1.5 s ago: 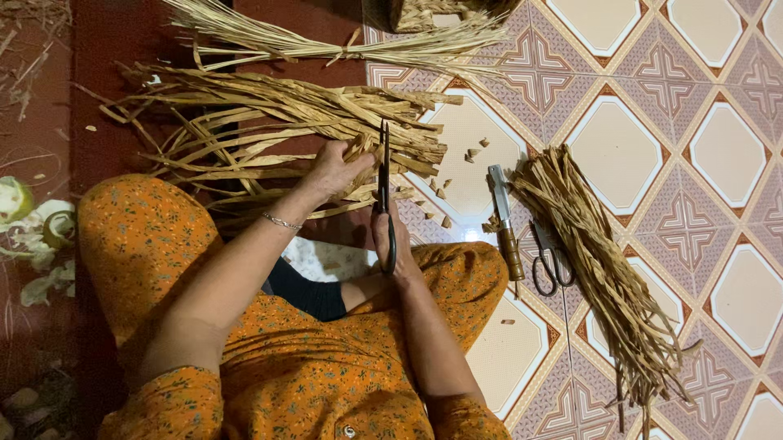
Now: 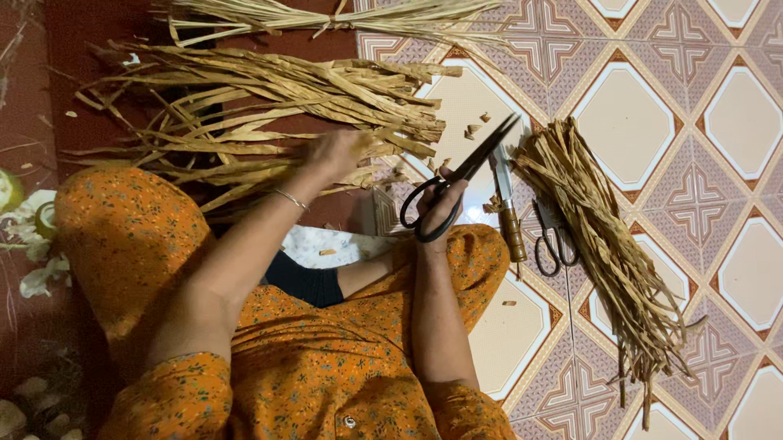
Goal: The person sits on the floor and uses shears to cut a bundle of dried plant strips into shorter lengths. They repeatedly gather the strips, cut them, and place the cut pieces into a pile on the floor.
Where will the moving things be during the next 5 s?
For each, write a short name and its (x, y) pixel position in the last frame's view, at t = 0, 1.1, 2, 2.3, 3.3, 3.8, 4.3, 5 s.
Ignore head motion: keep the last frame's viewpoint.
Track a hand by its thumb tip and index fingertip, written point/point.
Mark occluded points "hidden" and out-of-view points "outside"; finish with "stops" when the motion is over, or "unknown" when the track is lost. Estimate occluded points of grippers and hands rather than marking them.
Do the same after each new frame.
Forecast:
large black shears: (455, 181) (371, 131) (426, 127) (445, 118) (417, 121) (400, 126) (377, 136) (371, 134)
handful of dried brown strips: (251, 169) (299, 138) (272, 118) (240, 136) (301, 108) (306, 119) (302, 122) (300, 125)
left hand: (362, 154)/(362, 162) (355, 84)/(352, 85) (347, 70)/(349, 59) (331, 147)/(339, 157) (345, 98)/(340, 88) (361, 113)/(356, 100) (359, 91)/(352, 94) (353, 91)/(347, 97)
right hand: (465, 183)/(441, 170) (364, 142)/(371, 114) (426, 133)/(410, 134) (447, 125)/(429, 115) (420, 134)/(402, 124) (399, 140)/(386, 132) (370, 150)/(372, 135) (373, 149)/(366, 128)

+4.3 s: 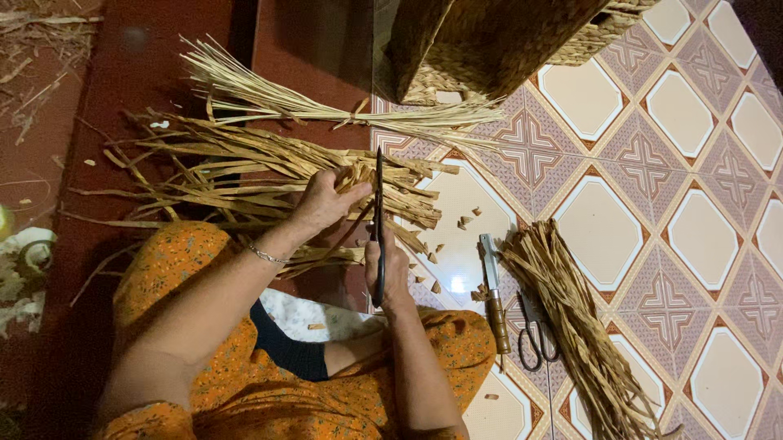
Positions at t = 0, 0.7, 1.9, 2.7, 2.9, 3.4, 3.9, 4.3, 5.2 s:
large black shears: (379, 227) (374, 226) (477, 240) (472, 235) (464, 228) (386, 224) (384, 225) (423, 224) (452, 227)
handful of dried brown strips: (312, 208) (310, 210) (262, 217) (266, 219) (267, 215) (321, 213) (324, 218) (317, 211) (271, 231)
left hand: (368, 188)/(361, 189) (363, 187)/(356, 190) (364, 224)/(363, 226) (359, 223)/(371, 220) (361, 216)/(367, 219) (371, 181)/(356, 175) (377, 187)/(369, 184) (368, 180)/(350, 162) (377, 221)/(370, 222)
right hand: (372, 240)/(374, 225) (375, 241)/(369, 218) (496, 244)/(462, 224) (484, 240)/(459, 226) (466, 234)/(444, 224) (386, 238)/(381, 223) (381, 239)/(384, 222) (425, 229)/(406, 238) (459, 235)/(437, 222)

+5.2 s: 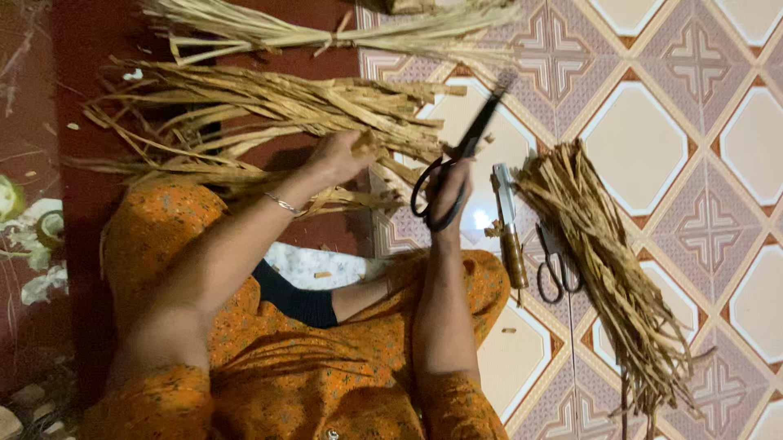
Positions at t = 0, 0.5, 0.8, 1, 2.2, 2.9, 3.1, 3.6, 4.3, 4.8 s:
large black shears: (460, 154) (378, 153) (381, 153) (385, 153) (477, 160) (374, 160) (374, 159) (425, 154) (458, 155) (419, 158)
handful of dried brown strips: (263, 177) (316, 149) (321, 154) (323, 157) (254, 173) (314, 156) (315, 157) (305, 129) (219, 151) (249, 146)
left hand: (376, 155)/(370, 158) (360, 106)/(349, 113) (366, 112)/(356, 116) (366, 111)/(352, 114) (388, 161)/(372, 163) (353, 110)/(347, 110) (356, 111)/(345, 113) (327, 80)/(268, 70) (323, 162)/(327, 164) (320, 130)/(321, 120)
right hand: (468, 162)/(443, 150) (376, 172)/(380, 147) (378, 172)/(384, 150) (378, 172)/(382, 160) (489, 164)/(462, 152) (369, 175)/(378, 146) (368, 176)/(377, 153) (422, 160)/(406, 152) (473, 157)/(439, 151) (428, 161)/(406, 177)

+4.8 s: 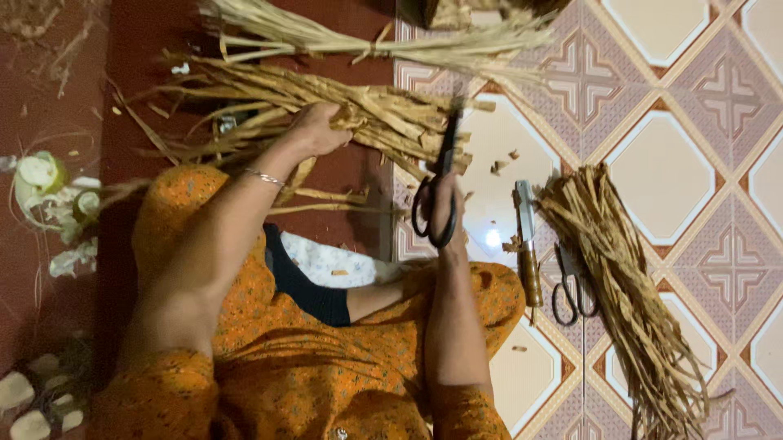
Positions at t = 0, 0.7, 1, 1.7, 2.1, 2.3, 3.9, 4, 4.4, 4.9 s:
large black shears: (444, 171) (411, 175) (420, 171) (412, 174) (497, 178) (519, 184) (551, 199) (546, 194) (538, 189) (516, 175)
handful of dried brown strips: (281, 147) (331, 156) (334, 158) (322, 157) (255, 146) (249, 162) hidden (149, 125) (273, 128) (278, 126)
left hand: (350, 136)/(352, 127) (382, 123)/(380, 115) (386, 120)/(373, 122) (376, 123)/(365, 122) (339, 172)/(345, 171) (339, 191)/(341, 190) unknown
right hand: (453, 174)/(429, 189) (418, 185)/(397, 172) (429, 186)/(405, 178) (416, 189)/(398, 182) (517, 191)/(478, 174) (544, 196)/(501, 166) (577, 208)/(535, 183) (572, 201)/(531, 178) (553, 195)/(520, 177) (519, 185)/(494, 170)

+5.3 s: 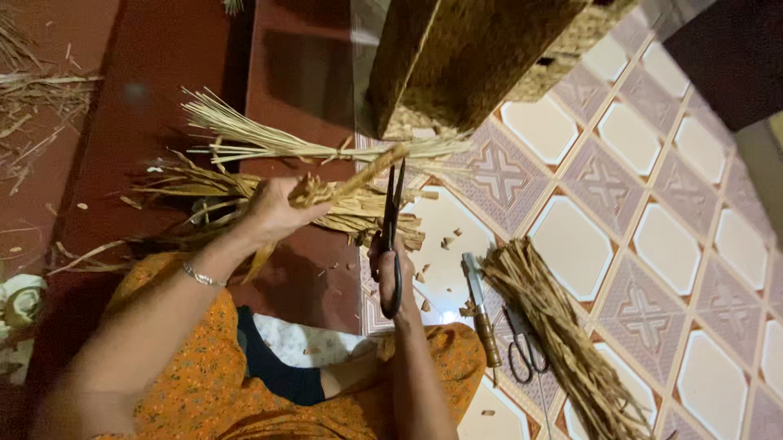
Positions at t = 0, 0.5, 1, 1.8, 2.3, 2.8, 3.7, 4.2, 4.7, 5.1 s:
large black shears: (390, 235) (339, 232) (287, 235) (314, 233) (327, 237) (323, 243) (329, 278) stops
handful of dried brown strips: (288, 214) (255, 217) (194, 238) (83, 168) (65, 145) (81, 122) (274, 139) (246, 164) (432, 205) (578, 369)
left hand: (328, 208)/(313, 214) (310, 186)/(299, 191) (272, 181)/(272, 177) (127, 83)/(131, 72) (55, 69)/(55, 57) (11, 65)/outside (20, 66)/outside (19, 78)/outside unknown
right hand: (393, 251)/(379, 233) (340, 253)/(341, 221) (298, 266)/(300, 211) (308, 247)/(326, 233) (328, 252)/(341, 231) (325, 261)/(333, 239) (255, 174)/(332, 46) (277, 221)/(287, 219) (542, 267)/(554, 265) outside

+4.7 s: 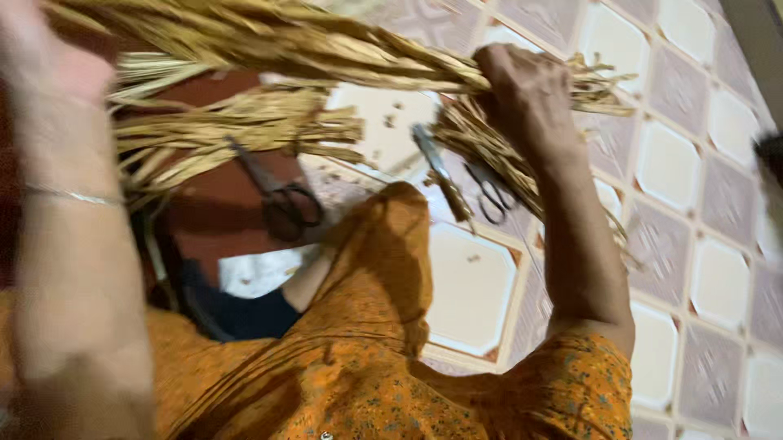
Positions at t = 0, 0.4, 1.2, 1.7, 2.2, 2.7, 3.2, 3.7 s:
small black scissors: (489, 193) (489, 193) (489, 193) (489, 193) (490, 196) (475, 172) (401, 73) (398, 62)
handful of dried brown strips: (330, 46) (543, 179) (534, 183) (532, 183) (532, 166) stops
right hand: (479, 81)/(488, 71) (632, 227)/(644, 232) (479, 178)/(492, 150) (487, 157)/(493, 138) (482, 219)/(491, 207) (480, 196)/(487, 184) (410, 95)/(416, 87) (317, 163)/(317, 154)

